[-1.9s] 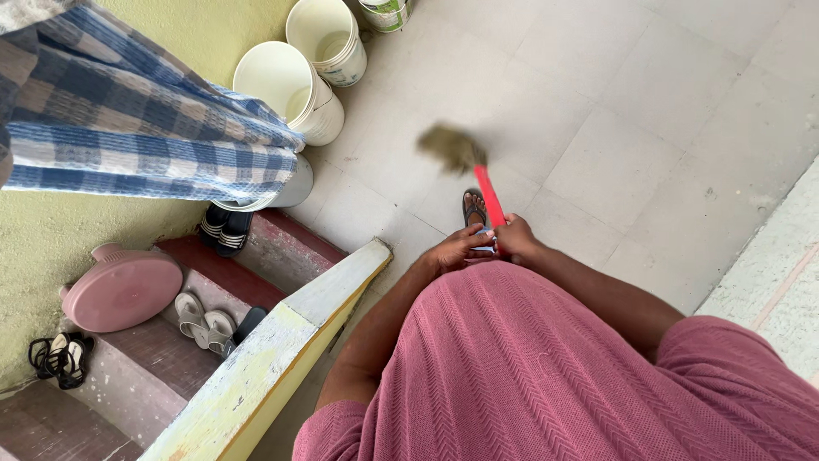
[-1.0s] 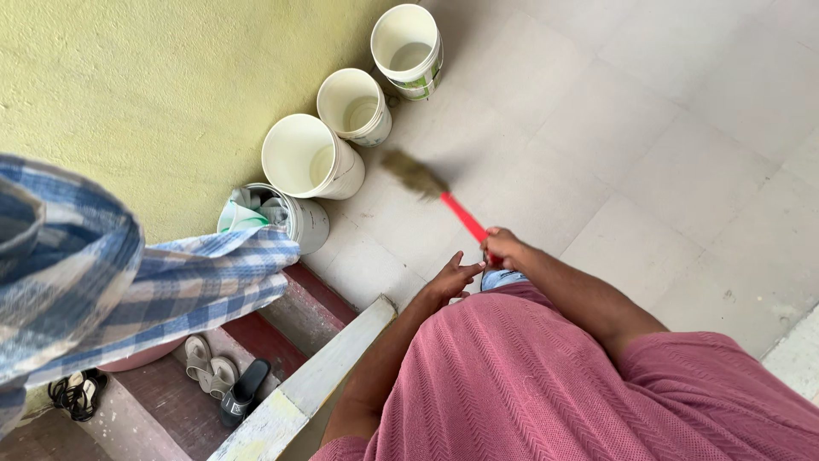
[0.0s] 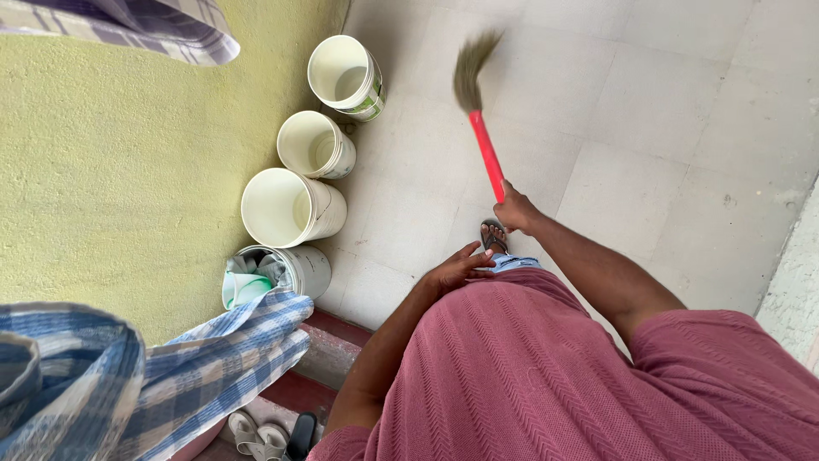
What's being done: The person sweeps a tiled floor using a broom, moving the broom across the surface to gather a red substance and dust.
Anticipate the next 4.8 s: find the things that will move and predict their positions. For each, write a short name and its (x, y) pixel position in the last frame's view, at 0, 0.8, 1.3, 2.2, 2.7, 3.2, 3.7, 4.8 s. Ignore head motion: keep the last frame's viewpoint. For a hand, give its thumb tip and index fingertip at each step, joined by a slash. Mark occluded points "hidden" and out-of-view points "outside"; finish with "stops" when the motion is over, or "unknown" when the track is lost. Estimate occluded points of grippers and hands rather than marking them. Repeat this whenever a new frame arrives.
grass broom with red handle: (481, 132) (508, 184) (488, 235) (575, 170) (627, 287) (611, 162) (638, 273) (601, 283)
left hand: (491, 249)/(475, 242) (502, 279)/(485, 271) (524, 284)/(507, 276) (559, 273)/(538, 261) (575, 313)/(553, 314) (585, 285)/(568, 262) (577, 298)/(572, 299) (564, 283)/(554, 284)
right hand: (498, 206)/(506, 181) (516, 224)/(515, 218) (524, 287)/(523, 276) (550, 302)/(537, 282) (550, 278)/(542, 292) (571, 242)/(592, 220) (560, 268)/(552, 280) (543, 256)/(531, 264)

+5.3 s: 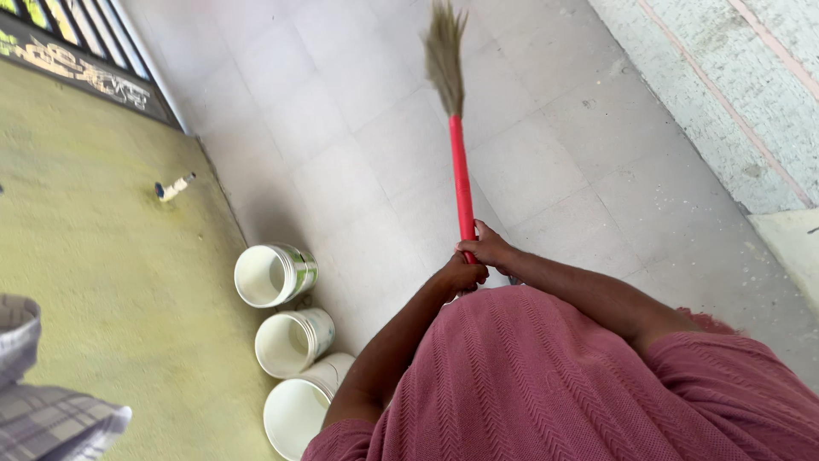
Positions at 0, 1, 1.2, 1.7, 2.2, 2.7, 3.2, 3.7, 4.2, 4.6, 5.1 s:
grass broom with red handle: (457, 138) (539, 163) (528, 128) (613, 233) (527, 123) (660, 257) (533, 147) (680, 210) (625, 170) (636, 111) (734, 293)
left hand: (485, 274)/(479, 264) (530, 256)/(524, 258) (508, 243)/(494, 230) (549, 268)/(534, 265) (563, 253)/(556, 253) (569, 282)/(560, 282) (550, 245)/(546, 250) (568, 259)/(560, 260) (584, 248)/(582, 252) (552, 219)/(543, 220) (638, 259)/(633, 242)
right hand: (457, 245)/(472, 221) (513, 227)/(515, 226) (512, 207)/(521, 200) (536, 246)/(537, 258) (533, 225)/(546, 203) (561, 257)/(563, 268) (535, 222)/(537, 206) (567, 235)/(573, 243) (575, 221)/(576, 222) (561, 183)/(566, 185) (655, 245)/(642, 253)

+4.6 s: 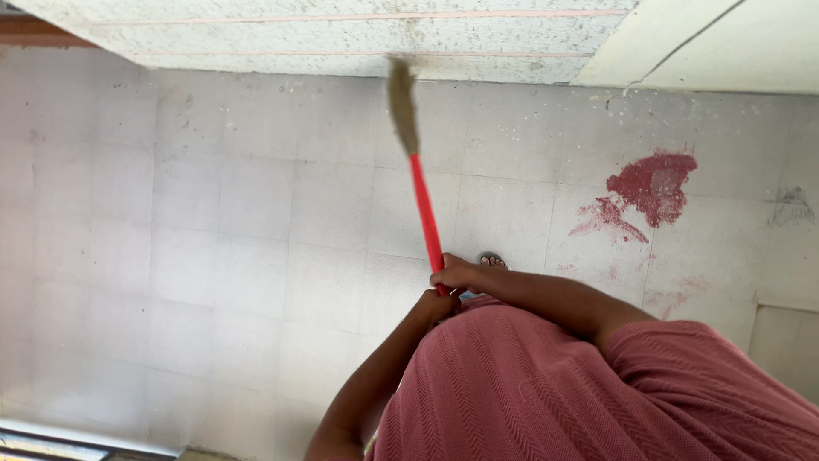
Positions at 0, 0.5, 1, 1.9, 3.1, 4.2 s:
grass broom with red handle: (420, 179) (612, 225) (467, 161) (499, 139) (409, 142) (385, 152)
left hand: (456, 304)/(453, 304) (535, 273)/(520, 259) (553, 225)/(551, 235) (551, 201)/(549, 207) (444, 247)/(441, 252) (391, 224)/(391, 233)
right hand: (433, 280)/(439, 265) (535, 237)/(535, 250) (502, 216)/(495, 204) (514, 198)/(514, 195) (415, 231)/(430, 217) (380, 214)/(390, 216)

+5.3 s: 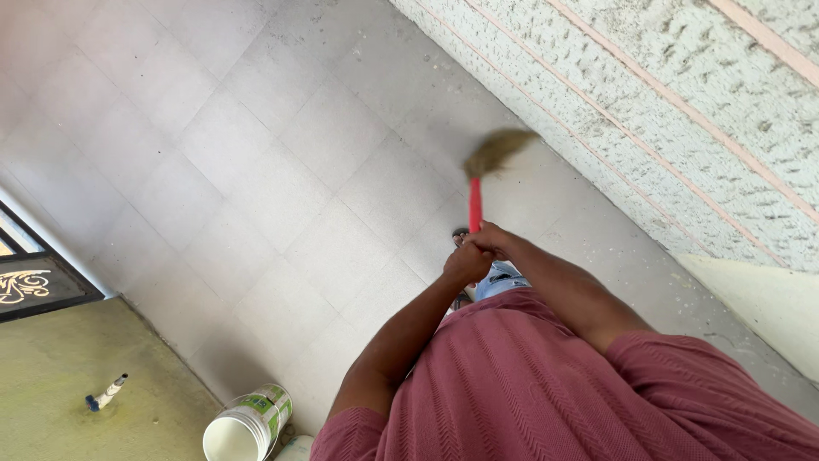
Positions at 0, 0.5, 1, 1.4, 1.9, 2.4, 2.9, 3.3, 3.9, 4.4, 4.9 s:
grass broom with red handle: (475, 192) (502, 164) (387, 155) (477, 249) (395, 210) (394, 278) (318, 272) (407, 313) (338, 253) (396, 239) (373, 209)
left hand: (487, 255)/(477, 262) (490, 262)/(468, 245) (444, 240)/(421, 237) (466, 303)/(459, 304) (431, 312)/(416, 291) (425, 336)/(408, 327) (440, 311)/(428, 305) (450, 300)/(422, 293) (441, 288)/(423, 245) (451, 233)/(438, 215) (445, 170)/(442, 167)
right hand: (459, 240)/(463, 229) (470, 240)/(480, 227) (418, 227)/(418, 210) (451, 279)/(451, 289) (414, 281)/(416, 267) (402, 311)/(409, 306) (403, 323)/(393, 288) (432, 294)/(439, 296) (441, 270)/(424, 239) (437, 220)/(438, 229) (473, 178)/(440, 178)

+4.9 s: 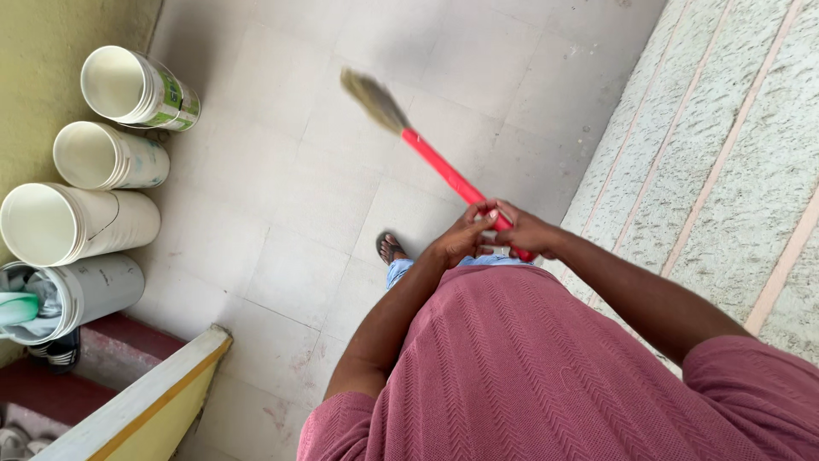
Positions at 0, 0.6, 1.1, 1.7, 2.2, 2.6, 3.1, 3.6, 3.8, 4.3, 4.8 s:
grass broom with red handle: (429, 154) (478, 146) (498, 193) (430, 186) (438, 147) (391, 184) (364, 110) (350, 172) (350, 95) (316, 157) (303, 6)
left hand: (495, 213)/(494, 204) (522, 218)/(508, 208) (546, 223)/(533, 220) (509, 215)/(499, 223) (499, 215)/(471, 213) (472, 208)/(468, 223) (441, 158)/(423, 159) (417, 169)/(418, 168) (405, 131)/(391, 131) (380, 118)/(376, 137) (370, 61)/(359, 88)
right hand: (495, 240)/(483, 207) (501, 221)/(502, 202) (528, 228)/(525, 232) (509, 264)/(498, 226) (479, 213)/(479, 186) (468, 234)/(462, 220) (438, 176)/(429, 148) (413, 185)/(407, 182) (400, 142)/(395, 128) (392, 149)/(381, 150) (380, 52)/(371, 34)

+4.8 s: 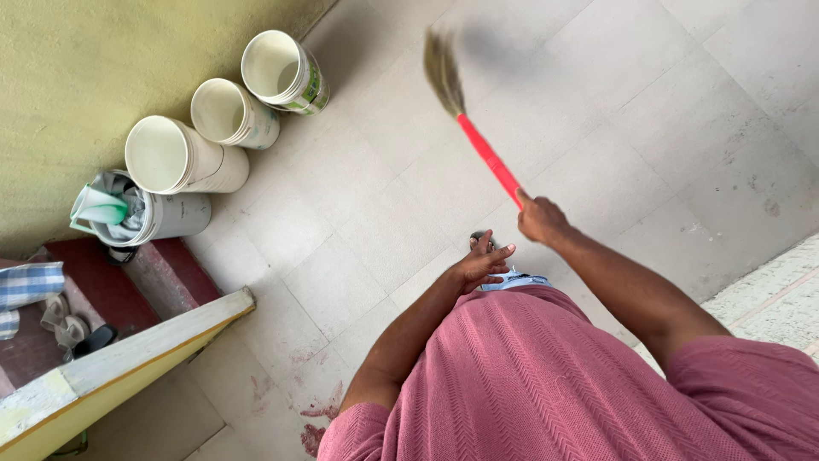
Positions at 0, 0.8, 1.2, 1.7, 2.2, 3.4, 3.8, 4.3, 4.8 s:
grass broom with red handle: (475, 136) (495, 118) (413, 228) (402, 123) (335, 214) (292, 146) (377, 84) (407, 79) (365, 16)
left hand: (512, 248)/(486, 233) (525, 227)/(499, 215) (493, 232)/(466, 232) (459, 202)/(437, 203) (380, 193)/(393, 200) (332, 195)/(332, 198) (385, 162)/(389, 165) (437, 103)/(440, 107) (455, 58)/(460, 62)
right hand: (522, 212)/(522, 187) (550, 207)/(555, 180) (472, 247)/(464, 243) (473, 200)/(470, 175) (389, 216)/(392, 221) (355, 185)/(364, 172) (369, 143)/(381, 141) (414, 111)/(424, 118) (414, 56)/(410, 44)

